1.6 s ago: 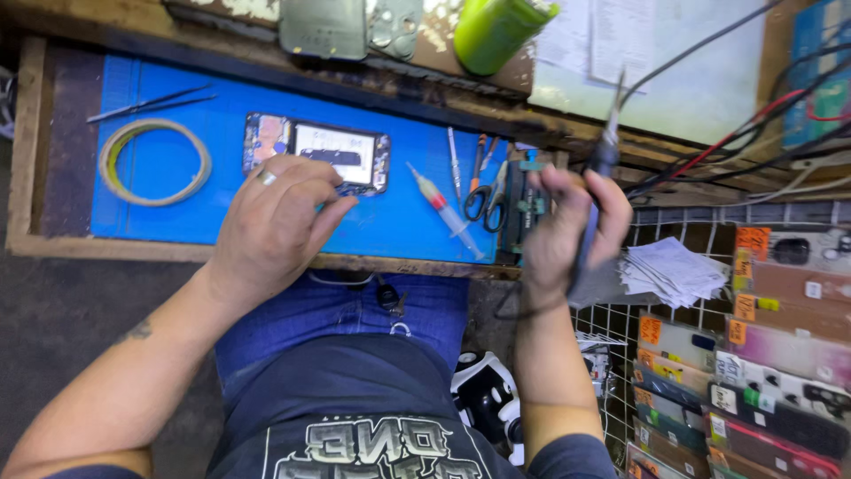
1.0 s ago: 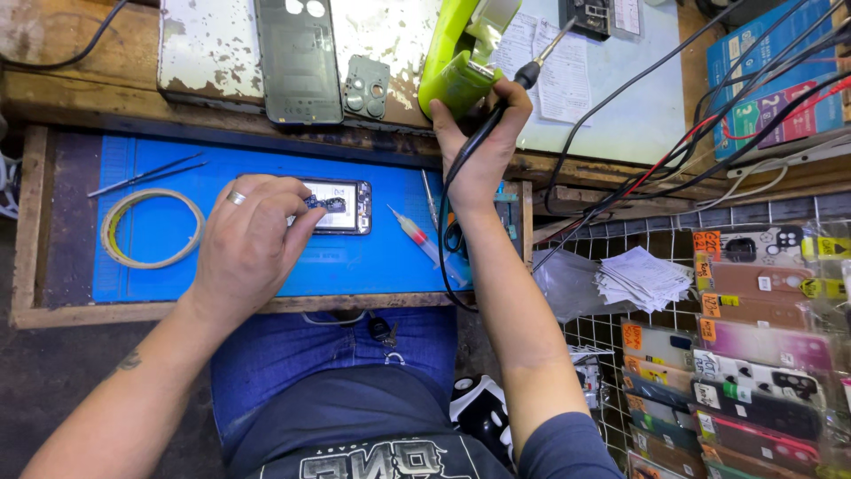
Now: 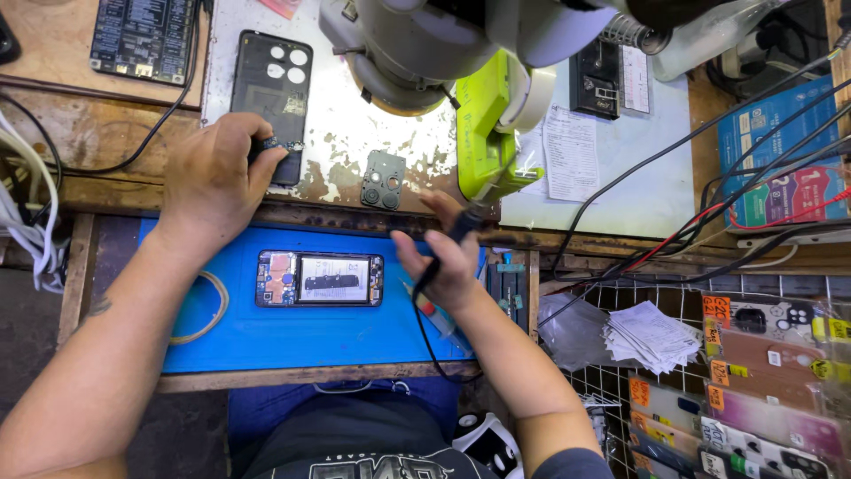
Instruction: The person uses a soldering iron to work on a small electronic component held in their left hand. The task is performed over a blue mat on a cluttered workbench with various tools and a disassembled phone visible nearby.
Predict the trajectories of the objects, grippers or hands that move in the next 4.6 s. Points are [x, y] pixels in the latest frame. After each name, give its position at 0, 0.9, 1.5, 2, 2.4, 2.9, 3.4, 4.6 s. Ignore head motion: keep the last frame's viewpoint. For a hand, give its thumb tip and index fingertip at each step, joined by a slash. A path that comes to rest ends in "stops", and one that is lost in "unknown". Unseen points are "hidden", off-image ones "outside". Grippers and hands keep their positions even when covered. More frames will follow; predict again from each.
black soldering iron: [465, 224] [499, 262] [484, 350] [474, 379] stops
small circuit board: [277, 144] [298, 319] [366, 358] [382, 373] stops
left hand: [281, 153]/[258, 129] [298, 330]/[281, 311] [348, 373]/[358, 357] [359, 393]/[370, 374] [361, 394]/[370, 374] stops
right hand: [398, 235]/[434, 234] [458, 273]/[475, 270] [504, 361]/[496, 339] [502, 383]/[490, 368] [495, 384]/[485, 370] [492, 379]/[484, 366] stops

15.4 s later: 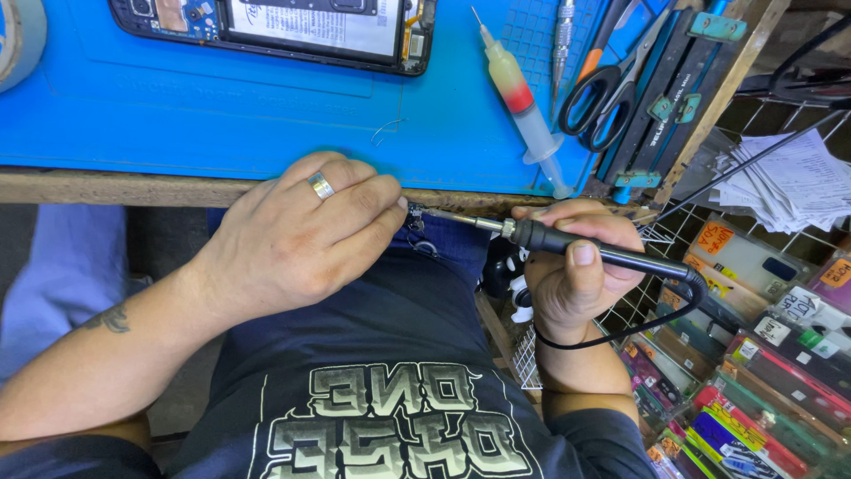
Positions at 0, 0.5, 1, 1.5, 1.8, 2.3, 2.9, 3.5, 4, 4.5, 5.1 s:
black soldering iron: [544, 238] [547, 238] [546, 239] [545, 243] [543, 246] [536, 251] [538, 255] stops
right hand: [584, 249]/[576, 224] [586, 250]/[579, 226] [585, 249]/[578, 225] [587, 252]/[579, 227] [581, 256]/[573, 231] [569, 264]/[564, 236] [566, 277]/[564, 240] [558, 281]/[554, 243] stops

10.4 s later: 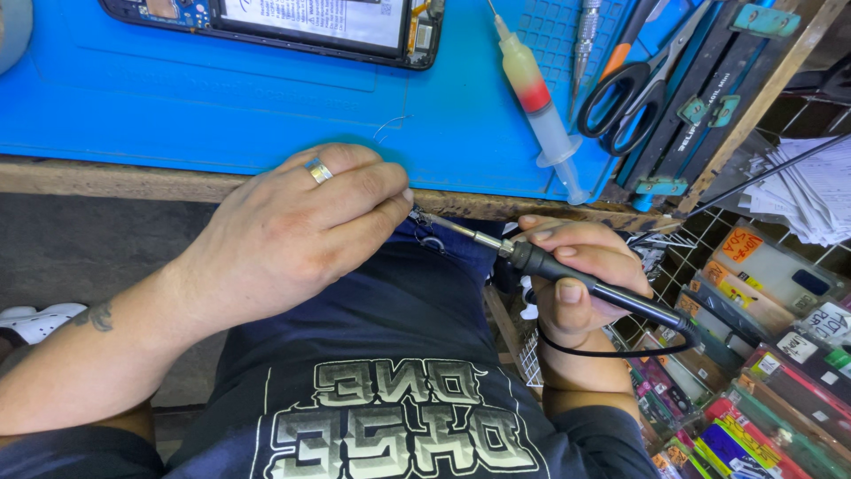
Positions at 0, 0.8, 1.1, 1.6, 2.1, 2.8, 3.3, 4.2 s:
black soldering iron: [541, 262] [542, 263] [550, 260] [555, 251] [549, 260] stops
left hand: [378, 237]/[400, 199] [379, 234]/[401, 197] [376, 236]/[398, 200] [377, 237]/[394, 205] [377, 236]/[385, 215] [379, 234]/[385, 215] unknown
right hand: [570, 289]/[572, 250] [572, 290]/[578, 250] [587, 285]/[587, 245] [599, 265]/[588, 238] [591, 276]/[585, 246] [587, 276]/[582, 247] [591, 277]/[585, 246] [590, 270]/[582, 243]

